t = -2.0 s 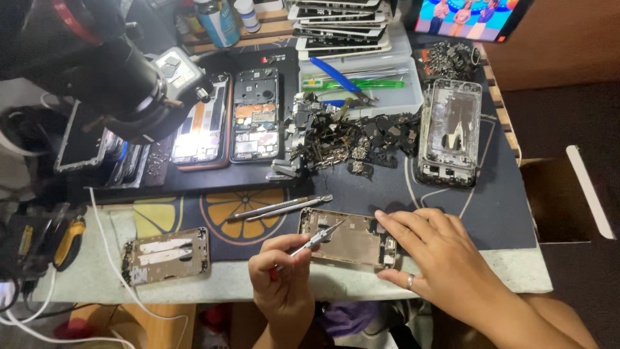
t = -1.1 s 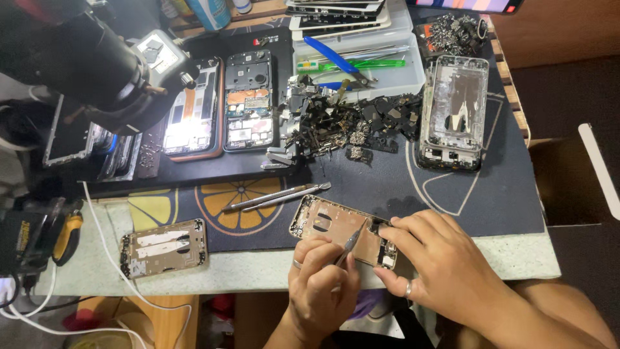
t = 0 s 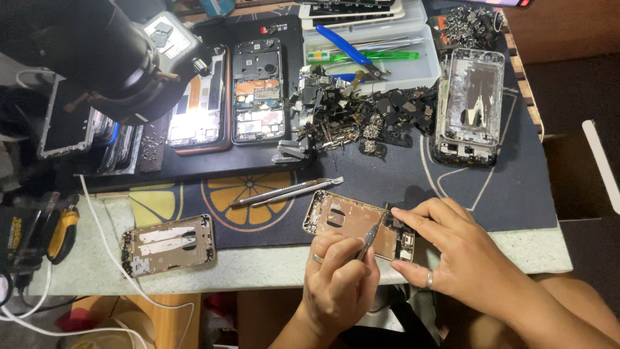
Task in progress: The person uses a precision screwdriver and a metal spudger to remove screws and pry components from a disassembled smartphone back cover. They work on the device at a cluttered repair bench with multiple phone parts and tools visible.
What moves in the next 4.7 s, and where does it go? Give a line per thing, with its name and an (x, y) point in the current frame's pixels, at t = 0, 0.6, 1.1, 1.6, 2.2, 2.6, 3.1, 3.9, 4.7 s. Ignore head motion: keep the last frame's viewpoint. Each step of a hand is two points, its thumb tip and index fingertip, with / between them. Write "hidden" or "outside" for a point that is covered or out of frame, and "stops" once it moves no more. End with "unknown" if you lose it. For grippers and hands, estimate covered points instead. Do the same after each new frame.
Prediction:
silver precision screwdriver with red cap: (366, 245) (372, 246) (374, 243) (380, 241) (373, 237) stops
left hand: (371, 251)/(362, 261) (378, 252)/(371, 263) (380, 252)/(373, 265) (388, 250)/(380, 269) (383, 252)/(381, 258) (373, 247)/(376, 246) (376, 251)/(369, 252) (371, 250)/(368, 255) (371, 251)/(369, 258)

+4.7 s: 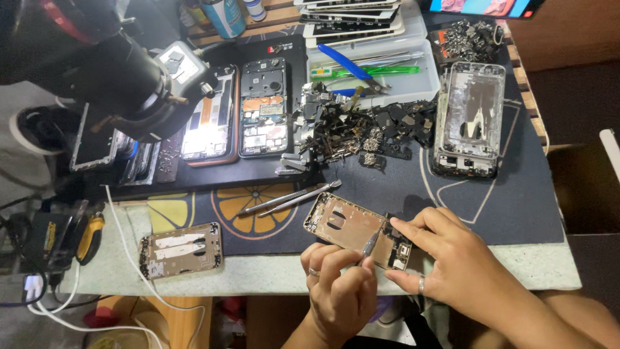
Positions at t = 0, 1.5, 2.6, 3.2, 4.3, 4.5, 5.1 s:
silver precision screwdriver with red cap: (367, 250) (348, 262) (346, 258) (358, 249) (342, 169) (356, 184) (366, 189)
left hand: (369, 261)/(364, 267) (346, 268)/(326, 277) (351, 264)/(333, 264) (362, 256)/(349, 260) (349, 180)/(324, 153) (362, 200)/(354, 173) (374, 206)/(384, 187)
right hand: (392, 279)/(394, 223) (397, 238)/(399, 223) (395, 279)/(398, 216) (391, 276)/(397, 210) (394, 269)/(388, 205) (398, 265)/(391, 201) (394, 264)/(388, 199)

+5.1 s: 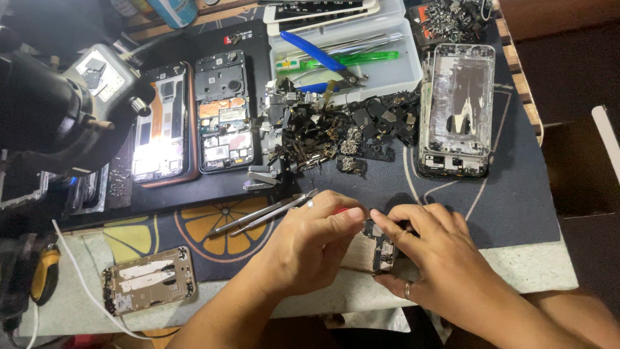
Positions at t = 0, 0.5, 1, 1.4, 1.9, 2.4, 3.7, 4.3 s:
silver precision screwdriver with red cap: (345, 212) (357, 210) (355, 212) (352, 212) (352, 212) (358, 211) hidden (358, 220)
left hand: (356, 229)/(363, 212) (351, 227)/(371, 210) (357, 230)/(371, 209) (359, 229)/(369, 210) (359, 230)/(368, 209) (359, 231)/(376, 208) (369, 233)/(376, 202) (368, 226)/(365, 192)

